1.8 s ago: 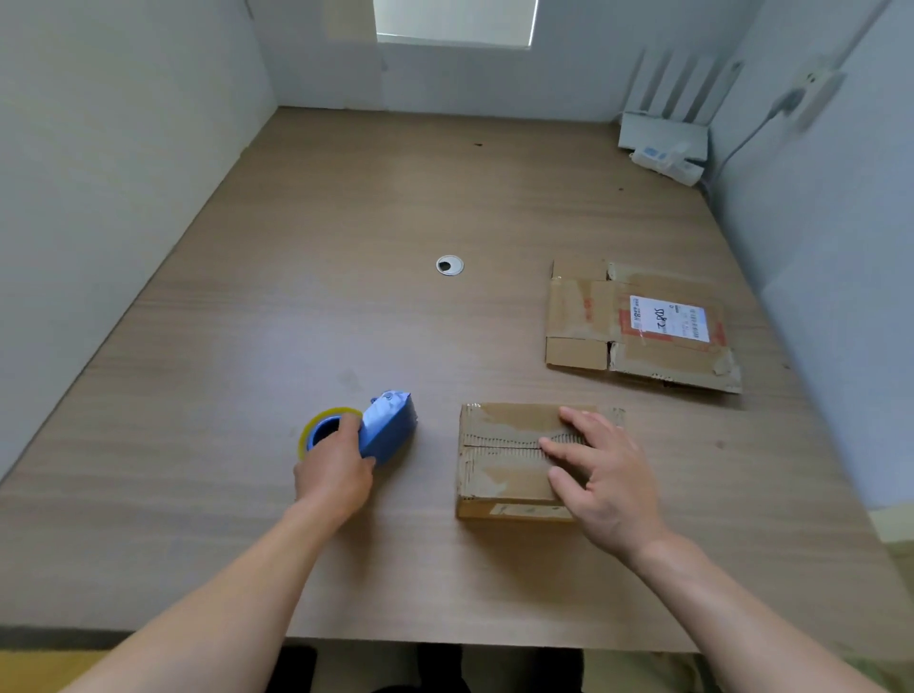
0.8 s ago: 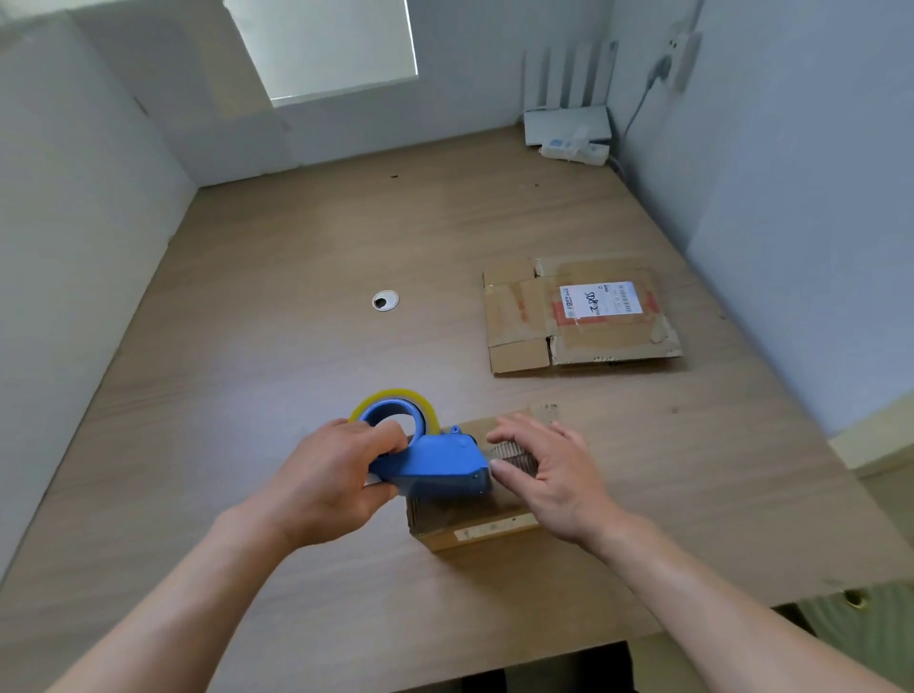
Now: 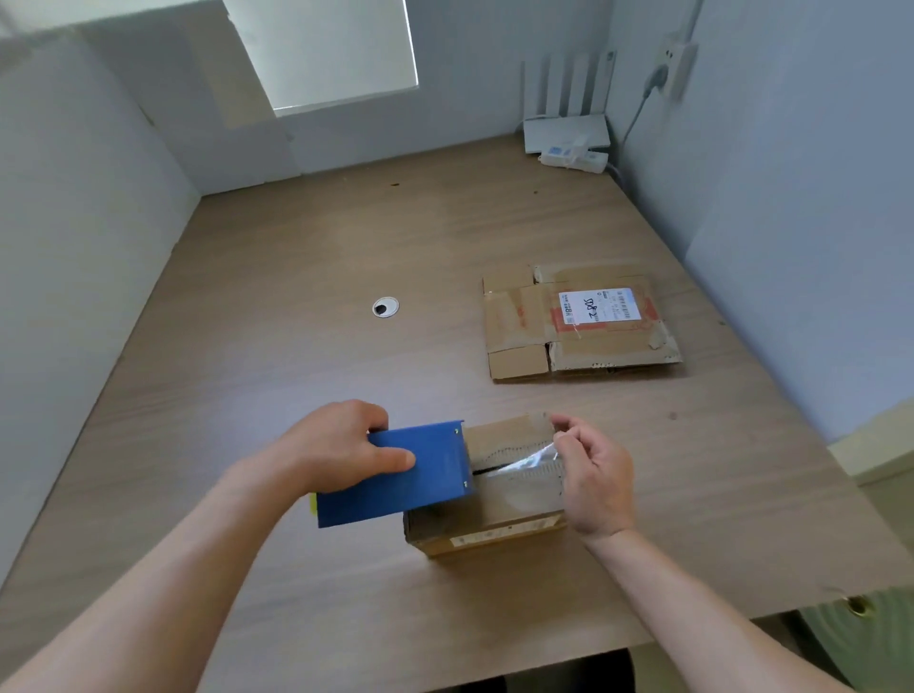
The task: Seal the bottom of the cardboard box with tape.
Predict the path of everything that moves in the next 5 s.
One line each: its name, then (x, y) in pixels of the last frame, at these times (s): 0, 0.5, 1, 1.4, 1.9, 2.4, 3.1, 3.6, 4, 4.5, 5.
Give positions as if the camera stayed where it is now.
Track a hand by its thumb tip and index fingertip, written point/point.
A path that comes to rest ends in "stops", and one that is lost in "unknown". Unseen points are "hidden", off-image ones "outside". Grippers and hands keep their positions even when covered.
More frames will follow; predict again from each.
blue tape dispenser with yellowish tape roll: (391, 477) (414, 464) (419, 463) (420, 461) (425, 461) (430, 460) (318, 495) (356, 470) (298, 512) (320, 516) (320, 516)
left hand: (409, 451)/(376, 453) (448, 434)/(414, 434) (454, 434)/(422, 431) (453, 435)/(419, 430) (448, 437)/(416, 436) (445, 436)/(411, 434) (321, 474)/(280, 475) (344, 479)/(319, 480) (359, 490)/(327, 462) (418, 452)/(424, 448) (415, 454)/(430, 451)
right hand: (558, 434)/(546, 459) (574, 441)/(578, 474) (577, 450)/(607, 420) (517, 513)/(523, 429) (543, 459)/(525, 433) (545, 466)/(530, 429) (548, 465)/(530, 430) (547, 467)/(527, 432) (549, 465)/(530, 431) (540, 460)/(570, 410) (495, 516)/(486, 436)

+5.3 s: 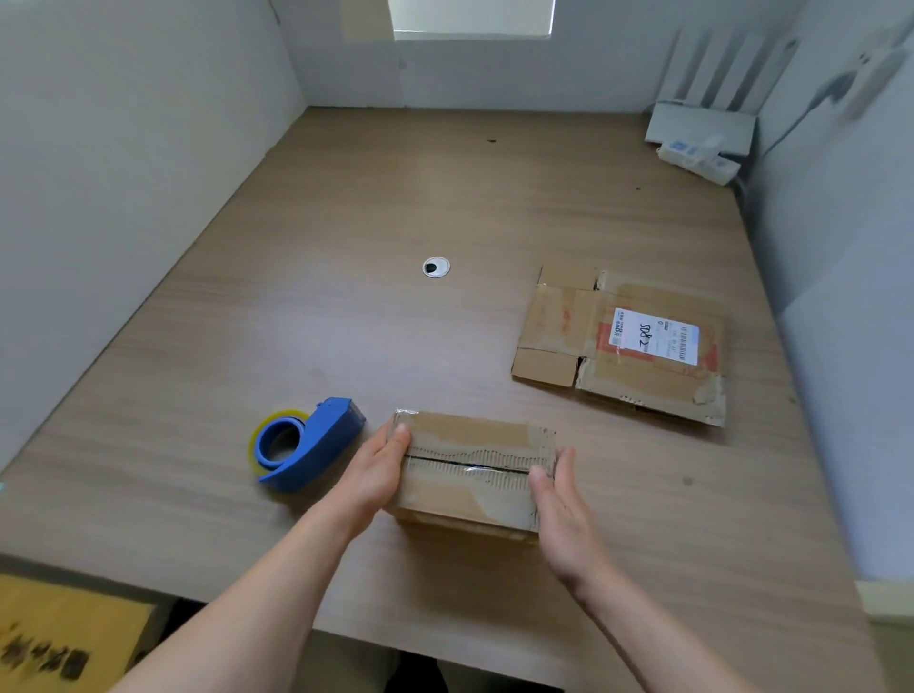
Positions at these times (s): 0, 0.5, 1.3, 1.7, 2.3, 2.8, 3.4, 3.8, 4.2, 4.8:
blue tape dispenser with yellowish tape roll: (306, 444) (306, 444) (306, 444) (306, 444) (306, 444) (309, 433) (388, 398) (410, 402) (418, 414) (351, 414)
small cardboard box with Chinese print: (471, 473) (507, 465) (549, 475) (531, 486) (474, 496) (454, 493) (472, 504) stops
left hand: (402, 421)/(420, 427) (424, 401)/(457, 436) (486, 470)/(492, 454) (525, 411)/(517, 360) (416, 420)/(399, 373) (311, 456)/(298, 456) (328, 417)/(322, 402) (349, 414)/(357, 407) (354, 421)/(362, 414) (313, 411)/(299, 405)
right hand: (530, 464)/(562, 435) (582, 436)/(577, 404) (614, 504)/(617, 467) (597, 493)/(569, 564) (497, 490)/(518, 413) (479, 471)/(474, 426) (470, 434)/(467, 367) (486, 451)/(449, 400) (482, 431)/(466, 408) (522, 406)/(512, 429)

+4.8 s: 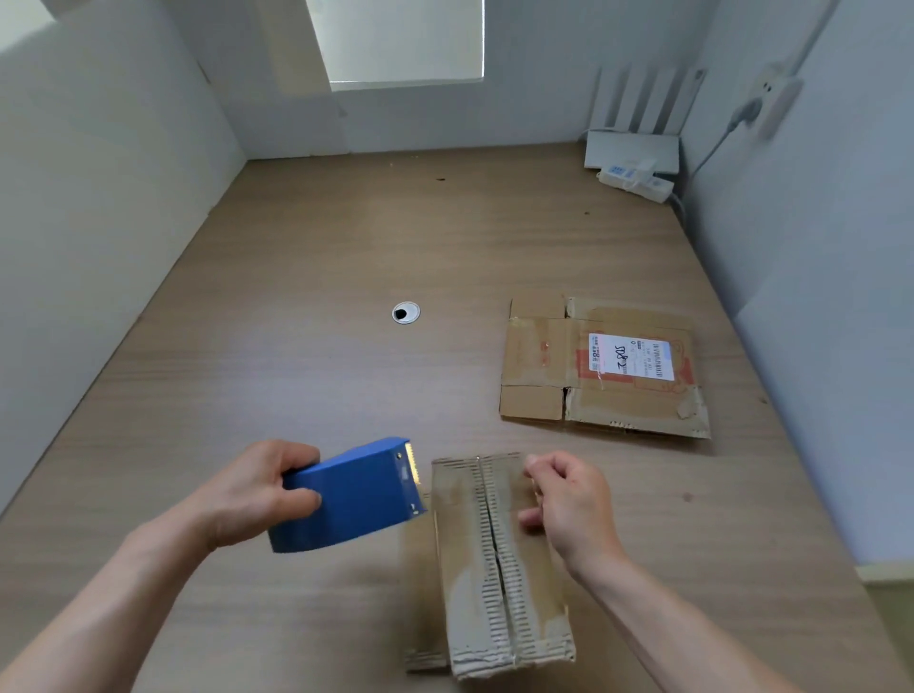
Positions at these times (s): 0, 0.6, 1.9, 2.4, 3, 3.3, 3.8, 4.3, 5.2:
blue tape dispenser with yellowish tape roll: (350, 496) (362, 472) (357, 493) (293, 509) (281, 527) stops
small cardboard box with Chinese print: (496, 564) (496, 564) (466, 569) (468, 570) (473, 565) (485, 566) (486, 569) (486, 569) (506, 587)
left hand: (311, 503)/(294, 498) (336, 467)/(317, 463) (336, 484)/(323, 480) (303, 531)/(274, 506) (421, 465)/(401, 435) (438, 457)/(451, 474) (435, 451)/(456, 471) (441, 455)/(422, 441) (428, 533)/(421, 525)
right hand: (525, 456)/(520, 483) (530, 443)/(533, 474) (444, 514)/(463, 444) (444, 512)/(466, 443) (460, 500)/(470, 438) (476, 453)/(468, 456) (476, 468)/(486, 423) (514, 454)/(493, 453) (558, 650)/(585, 537)

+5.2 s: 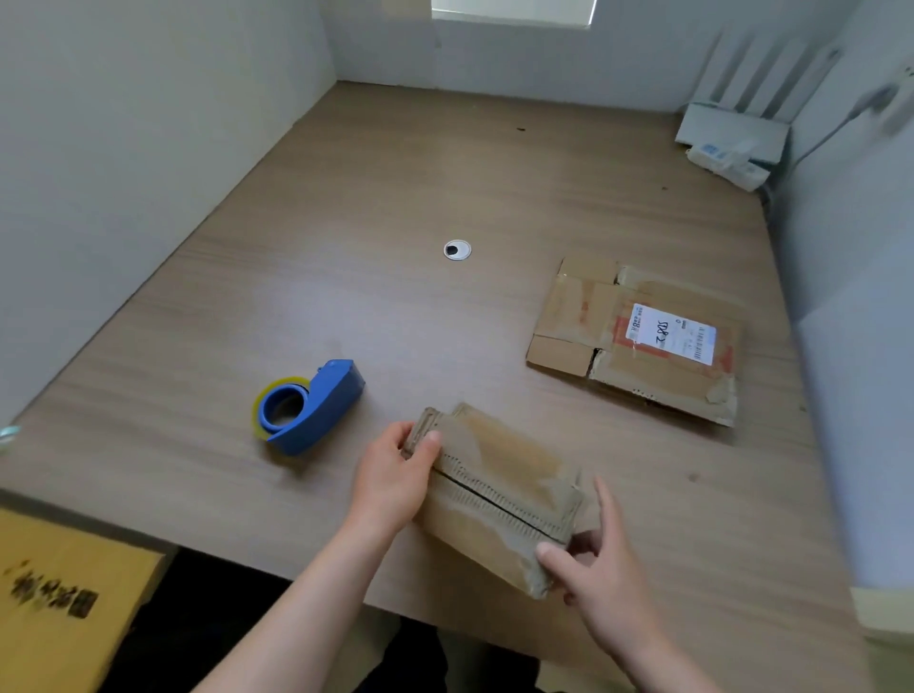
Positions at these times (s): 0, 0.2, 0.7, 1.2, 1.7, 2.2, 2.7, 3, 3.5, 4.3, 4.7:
blue tape dispenser with yellowish tape roll: (308, 407) (308, 407) (308, 407) (314, 398) (378, 347) (433, 361) (434, 370) (421, 379) (404, 359) (408, 357) (377, 356)
small cardboard box with Chinese print: (497, 496) (499, 494) (486, 468) (470, 469) (479, 461) (487, 463) (487, 463) (487, 463) (487, 463) (474, 463) (477, 464)
left hand: (437, 431)/(431, 425) (451, 439)/(408, 409) (482, 447)/(454, 392) (334, 430)/(302, 403) (347, 382)/(332, 374) (387, 381)/(386, 368) (388, 382)/(381, 368) (384, 391)/(358, 365) (387, 349)/(361, 343) (401, 345)/(380, 343) (365, 351)/(341, 342)
right hand: (532, 554)/(582, 474) (541, 546)/(557, 492) (504, 474)/(519, 417) (469, 419)/(480, 422) (493, 391)/(498, 360) (501, 404)/(495, 364) (500, 389)/(490, 383) (503, 384)/(497, 394) (553, 378)/(544, 404) (483, 400)/(507, 357) (480, 411)/(513, 363)

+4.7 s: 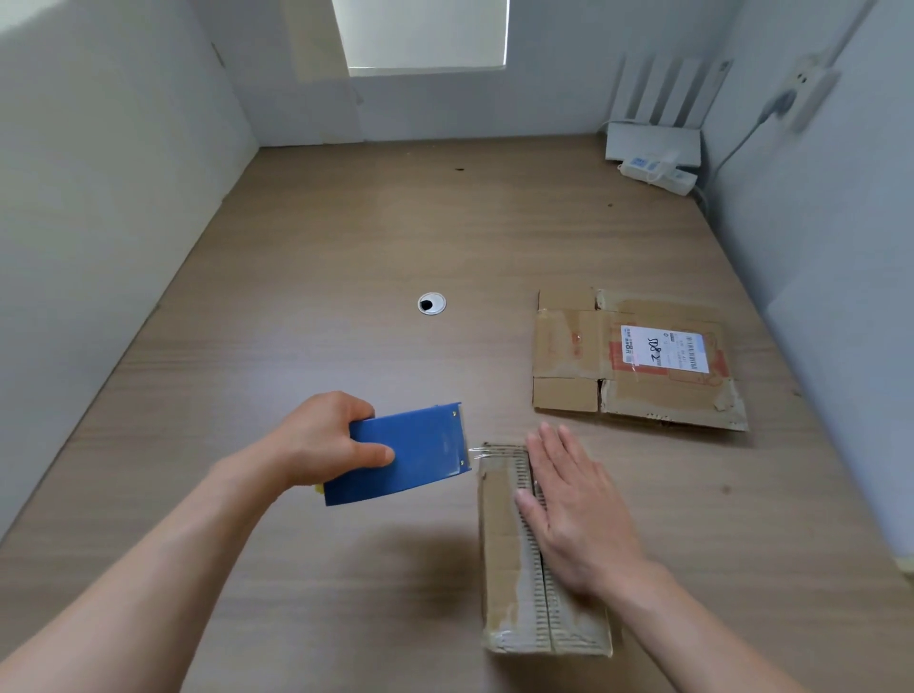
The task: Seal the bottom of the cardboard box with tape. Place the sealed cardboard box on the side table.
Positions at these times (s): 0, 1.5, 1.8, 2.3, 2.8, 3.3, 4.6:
blue tape dispenser with yellowish tape roll: (396, 453) (358, 497) stops
small cardboard box with Chinese print: (540, 553) (548, 551) (544, 550) (544, 549) (533, 550) (615, 557) (606, 592)
left hand: (387, 455)/(357, 451) (503, 431)/(503, 464) (502, 431)/(514, 455) (504, 425)/(506, 422) (457, 426)/(506, 462) (585, 570)/(535, 530) (561, 656)/(499, 505)
right hand: (520, 487)/(540, 427) (549, 440)/(538, 449) (557, 444)/(547, 433) (556, 450)/(551, 435) (615, 457)/(554, 483) (630, 559)/(637, 547) (597, 422)/(629, 417)

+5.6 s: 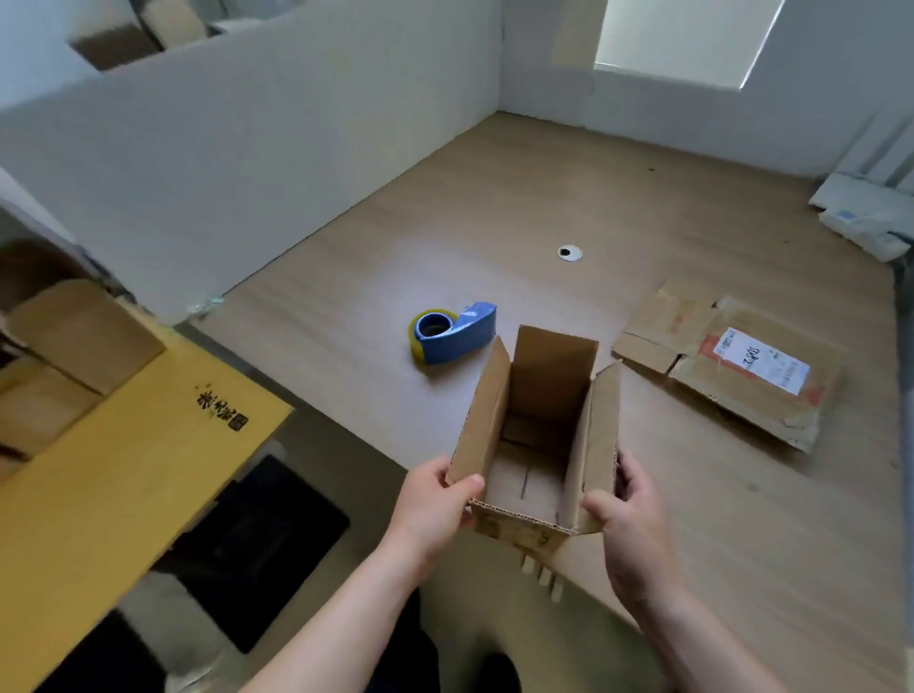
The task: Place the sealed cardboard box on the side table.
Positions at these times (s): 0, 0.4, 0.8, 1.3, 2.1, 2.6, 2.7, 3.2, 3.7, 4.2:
small cardboard box with Chinese print: (537, 440) (354, 448) (72, 511) outside outside outside outside outside outside outside
left hand: (477, 485)/(479, 495) (313, 522)/(315, 494) (24, 623)/(40, 565) outside outside outside outside outside outside outside
right hand: (579, 499)/(596, 435) (419, 499)/(392, 425) (141, 543)/(123, 459) outside outside outside outside outside outside outside

